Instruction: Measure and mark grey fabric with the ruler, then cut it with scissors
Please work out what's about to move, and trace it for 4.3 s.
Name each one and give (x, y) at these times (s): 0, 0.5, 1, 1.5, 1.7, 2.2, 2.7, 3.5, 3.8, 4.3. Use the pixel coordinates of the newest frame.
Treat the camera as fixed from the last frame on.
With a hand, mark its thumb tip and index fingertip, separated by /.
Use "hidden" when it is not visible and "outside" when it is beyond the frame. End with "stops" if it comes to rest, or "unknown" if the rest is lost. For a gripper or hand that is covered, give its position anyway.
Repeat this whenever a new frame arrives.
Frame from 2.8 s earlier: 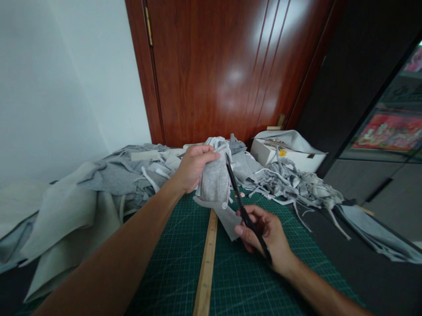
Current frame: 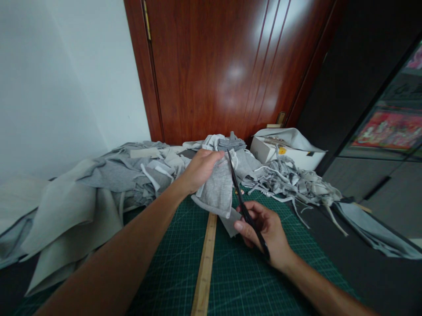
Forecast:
black scissors: (239, 196) (238, 195) (240, 196) (240, 195) (240, 196) (262, 181) (255, 180) (271, 179) (273, 185) (256, 191)
light grey fabric piece: (217, 187) (216, 188) (218, 191) (217, 191) (218, 191) (213, 204) (223, 232) (239, 210) (228, 199) (220, 206)
left hand: (224, 152)/(215, 167) (227, 154)/(215, 167) (230, 158)/(216, 170) (230, 158)/(217, 170) (231, 158)/(217, 171) (241, 175)/(222, 186) (267, 191)/(253, 218) (284, 240)/(274, 244) (251, 208)/(242, 192) (219, 191)/(219, 190)
right hand: (231, 229)/(238, 216) (230, 229)/(238, 216) (232, 225)/(238, 216) (233, 222)/(237, 216) (232, 223)/(237, 217) (250, 200)/(254, 196) (246, 218)/(253, 197) (257, 194)/(262, 190) (263, 191)/(268, 197) (245, 203)/(250, 205)

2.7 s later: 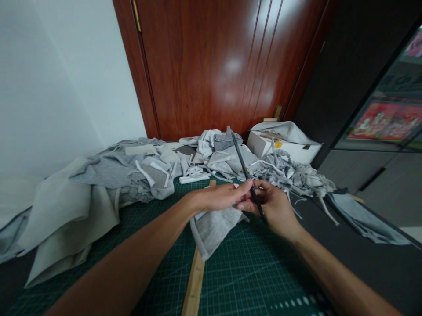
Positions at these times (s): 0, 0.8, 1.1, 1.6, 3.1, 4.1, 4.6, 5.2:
black scissors: (247, 174) (262, 172) (263, 177) (247, 184) (253, 185) (250, 182) (243, 190) (254, 184)
light grey fabric piece: (215, 224) (231, 203) (219, 192) (212, 199) (236, 218) (230, 215) (230, 216) (225, 201)
left hand: (257, 184)/(244, 211) (273, 230)/(265, 234) (241, 200)/(234, 185) (211, 185)/(211, 185) (243, 223)/(243, 211) (235, 205)/(236, 210) (236, 216)/(241, 211) (228, 197)/(228, 189)
right hand: (237, 210)/(245, 191) (247, 187)/(253, 183) (253, 183)/(258, 189) (236, 196)/(242, 198) (246, 186)/(245, 196) (237, 201)/(249, 191) (232, 214)/(244, 196) (242, 195)/(251, 190)

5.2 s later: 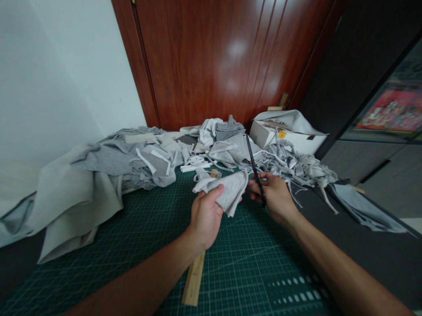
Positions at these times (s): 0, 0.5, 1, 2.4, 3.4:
black scissors: (255, 172) (245, 172) (249, 173) (211, 195) (220, 187)
light grey fabric piece: (226, 189) (221, 183) (219, 189) (168, 153) (189, 159)
left hand: (229, 184)/(229, 176) (226, 180)/(226, 173) (238, 191)/(234, 182) (192, 152)/(182, 158) (211, 164)/(203, 172)
right hand: (243, 183)/(252, 179) (231, 193)/(244, 181) (238, 187)/(245, 179) (214, 227)/(216, 221) (220, 210)/(221, 208)

